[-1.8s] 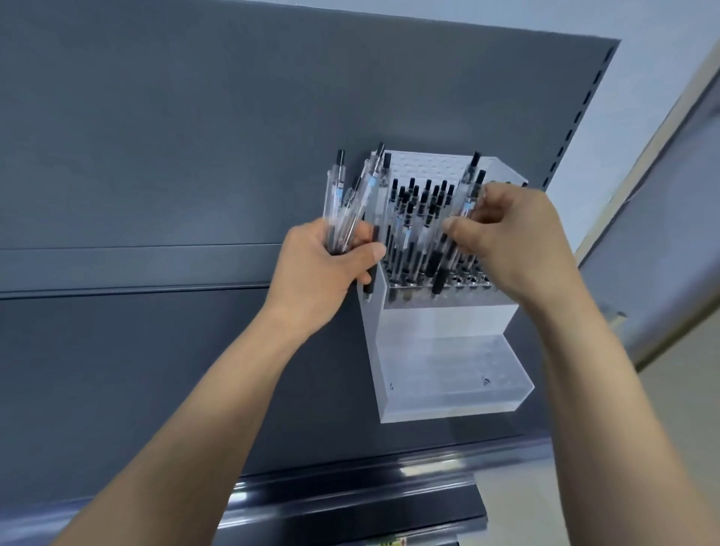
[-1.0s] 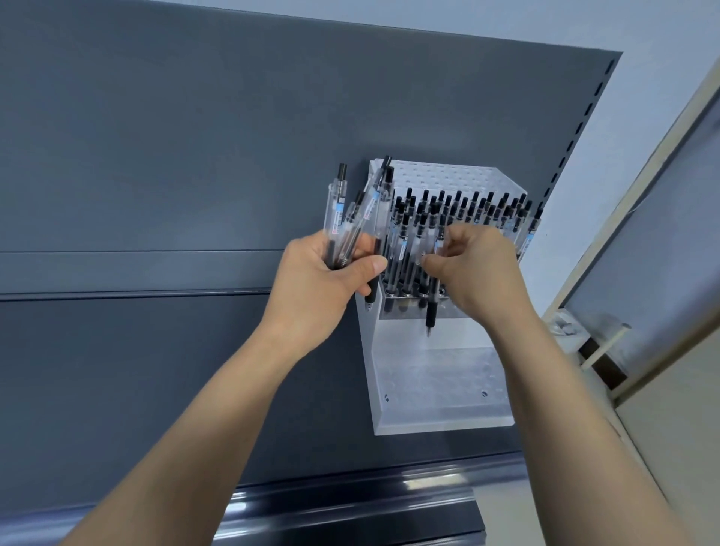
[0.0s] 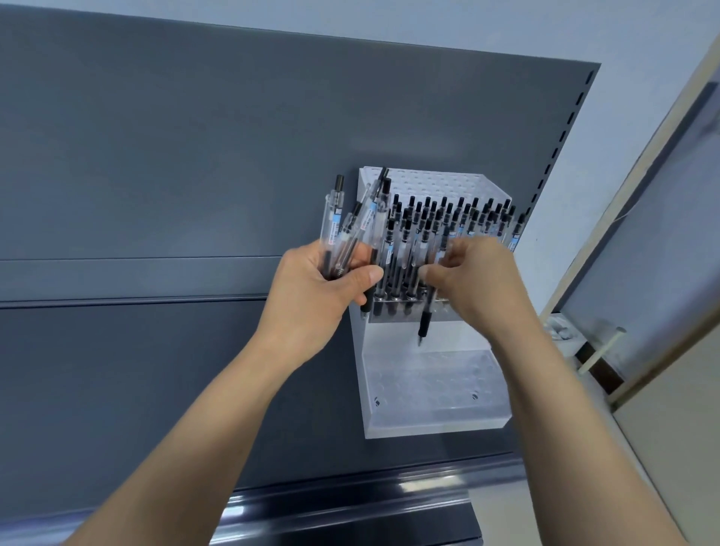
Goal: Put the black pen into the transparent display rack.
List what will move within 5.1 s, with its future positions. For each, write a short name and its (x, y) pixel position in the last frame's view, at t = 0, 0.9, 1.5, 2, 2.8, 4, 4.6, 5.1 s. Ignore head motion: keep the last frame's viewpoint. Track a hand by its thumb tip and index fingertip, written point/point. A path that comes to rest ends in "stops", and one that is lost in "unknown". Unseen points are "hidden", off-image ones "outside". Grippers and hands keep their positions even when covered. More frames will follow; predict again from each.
bunch of transparent pens: (350, 236) (361, 245) (395, 247) (389, 231) (413, 246) (417, 243) (451, 257) (432, 245)
transparent pen with black grip: (432, 288) (437, 262) hidden hidden hidden hidden hidden hidden
transparent pen with black grip: hidden hidden (421, 268) (470, 237) (456, 260) hidden hidden hidden
transparent pen with black grip: hidden hidden hidden hidden hidden hidden (460, 249) (535, 224)
left hand: (379, 267)/(376, 261) (386, 276)/(384, 271) (423, 280)/(424, 274) (412, 258)/(414, 265) (436, 274)/(439, 282) (442, 255)/(445, 266) (469, 273)/(473, 292) (451, 252)/(461, 273)
right hand: (420, 263)/(435, 273) (423, 253)/(437, 264) (416, 264)/(407, 261) (457, 221)/(482, 244) (456, 257)/(454, 259) (466, 255)/(480, 265) (468, 263)/(465, 267) (559, 193)/(559, 207)

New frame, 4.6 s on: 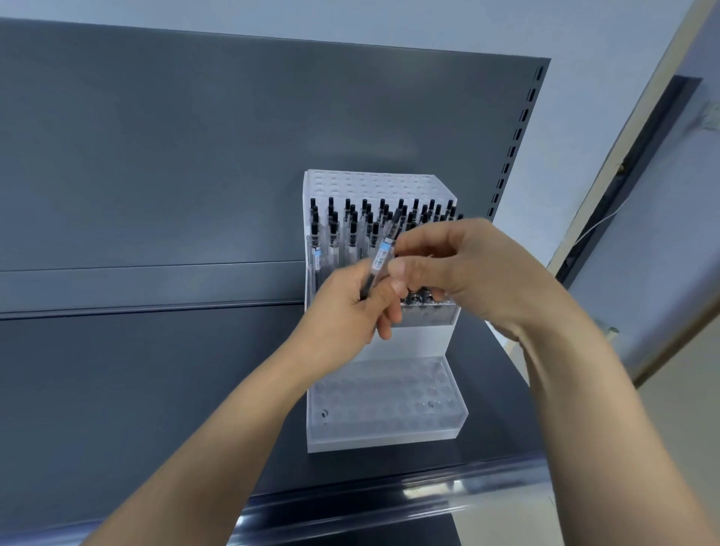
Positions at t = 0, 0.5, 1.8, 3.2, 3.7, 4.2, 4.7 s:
bunch of transparent pens: (378, 261) (359, 249) (417, 260) (447, 260) stops
transparent pen with black grip: (384, 253) (463, 225) hidden hidden hidden hidden hidden
left hand: (399, 277)/(401, 298) (377, 257)/(391, 278) (429, 273)/(433, 298) (421, 318)/(423, 328) (412, 321)/(415, 332) (411, 321)/(412, 334) (414, 310)/(415, 324)
right hand: (388, 268)/(387, 272) (483, 192)/(487, 206) (415, 257)/(426, 272) (455, 252)/(467, 261) (459, 250)/(473, 260) (453, 254)/(463, 267) (481, 227)/(460, 237)

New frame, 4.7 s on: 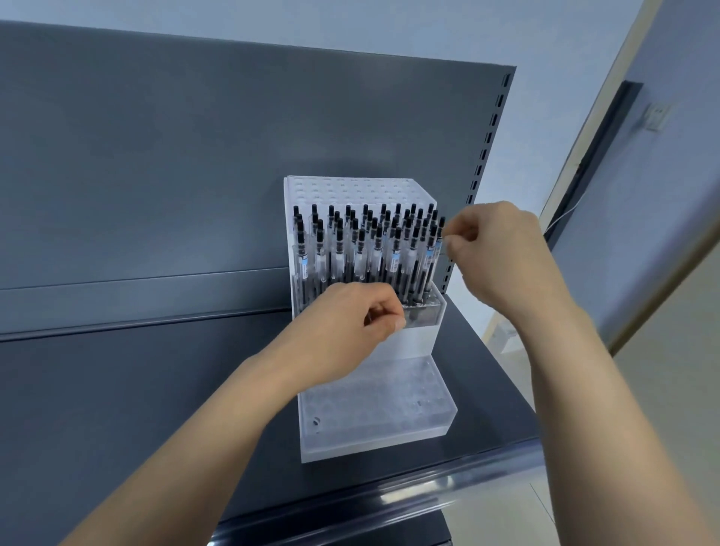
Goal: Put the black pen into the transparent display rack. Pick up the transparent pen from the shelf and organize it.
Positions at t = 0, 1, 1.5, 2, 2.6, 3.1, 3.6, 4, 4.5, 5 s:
left hand: (403, 314)/(405, 327) outside outside outside outside outside outside outside outside outside
right hand: (463, 230)/(443, 240) outside outside outside outside outside outside outside outside outside

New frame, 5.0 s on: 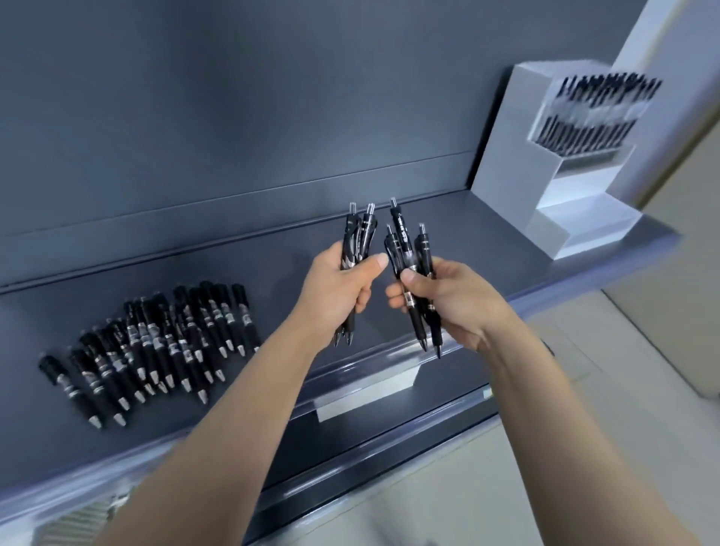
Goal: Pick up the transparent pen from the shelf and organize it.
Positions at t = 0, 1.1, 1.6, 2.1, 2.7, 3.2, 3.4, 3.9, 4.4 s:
bunch of black pens: (354, 265) (572, 172) (616, 142) (582, 149) (551, 162) (552, 166) (557, 167) (550, 173) (551, 174)
bunch of black pens: (413, 277) (596, 190) (618, 159) (597, 152) (580, 164) (575, 168) (579, 167) (581, 165) (576, 174)
black pen: hidden hidden hidden (565, 182) (555, 189) (544, 196) stops
left hand: (384, 258)/(367, 265) (597, 175)/(583, 178) (619, 145)/(624, 148) (586, 155)/(590, 153) (559, 169)/(559, 169) (560, 173)/(561, 172) (563, 175)/(567, 173) (557, 180)/(560, 177) (558, 180)/(560, 174)
right hand: (399, 274)/(394, 276) (588, 186)/(584, 190) (616, 155)/(601, 167) (589, 162)/(597, 169) (574, 175)/(597, 174) (569, 179)/(573, 184) (570, 178)/(576, 185) (567, 182)/(585, 176) (567, 185)/(575, 185)

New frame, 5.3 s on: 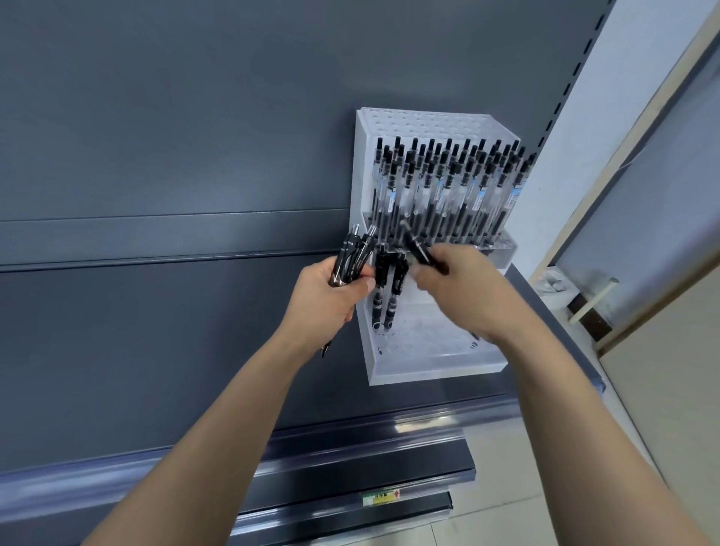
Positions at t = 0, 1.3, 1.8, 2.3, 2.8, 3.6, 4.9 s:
bunch of black pens: (348, 270) (351, 255) (335, 253) (341, 256) (348, 250) (365, 251) (357, 244)
bunch of black pens: (434, 266) (410, 292) stops
left hand: (370, 279)/(372, 278) (374, 263)/(379, 254) (358, 263)/(358, 258) (363, 267)/(365, 265) (374, 258)/(374, 253) (384, 268)/(384, 267) (382, 254)/(381, 252)
right hand: (413, 264)/(424, 284) (409, 241)/(411, 234) (378, 246)/(388, 253) (391, 255)/(394, 243) (402, 253)/(398, 240) (410, 257)/(408, 253) (439, 232)/(428, 228)

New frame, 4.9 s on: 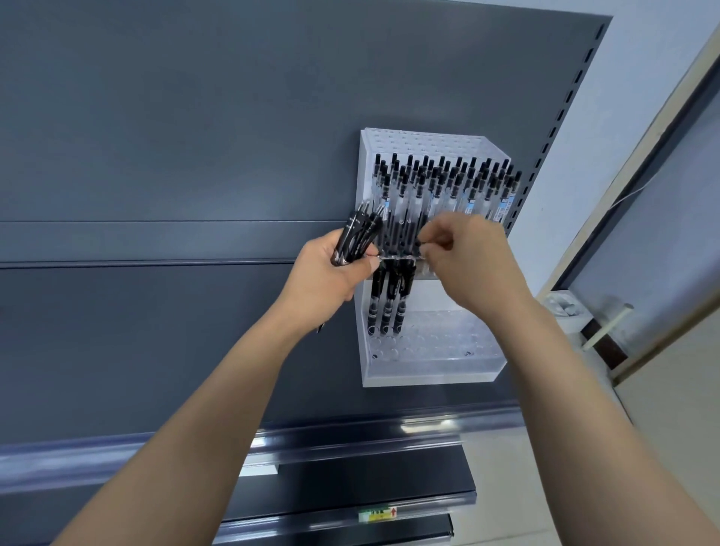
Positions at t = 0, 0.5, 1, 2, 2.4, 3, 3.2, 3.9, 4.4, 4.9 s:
bunch of black pens: (352, 248) (363, 259) (364, 266) (386, 274) (382, 274) (378, 275) (378, 276) (392, 277) hidden hidden
black pen: hidden (417, 263) (423, 285) (420, 302) (420, 302) (420, 302) (420, 302) (420, 302) hidden hidden
black pen: hidden hidden hidden (395, 267) (436, 267) (435, 296) stops
left hand: (375, 258)/(374, 256) (392, 255)/(401, 266) (386, 264)/(388, 277) (409, 275)/(409, 294) (406, 271)/(413, 282) (401, 269)/(404, 285) (400, 271)/(403, 287) (416, 273)/(415, 290) (438, 289)/(441, 283) (401, 286)/(430, 294)
right hand: (428, 240)/(419, 236) (437, 218)/(435, 230) (428, 256)/(435, 267) (409, 267)/(401, 264) (462, 227)/(476, 246) (447, 266)/(458, 278) (447, 265)/(459, 280) (458, 259)/(441, 254) (487, 225)/(479, 234) (470, 243)/(464, 251)

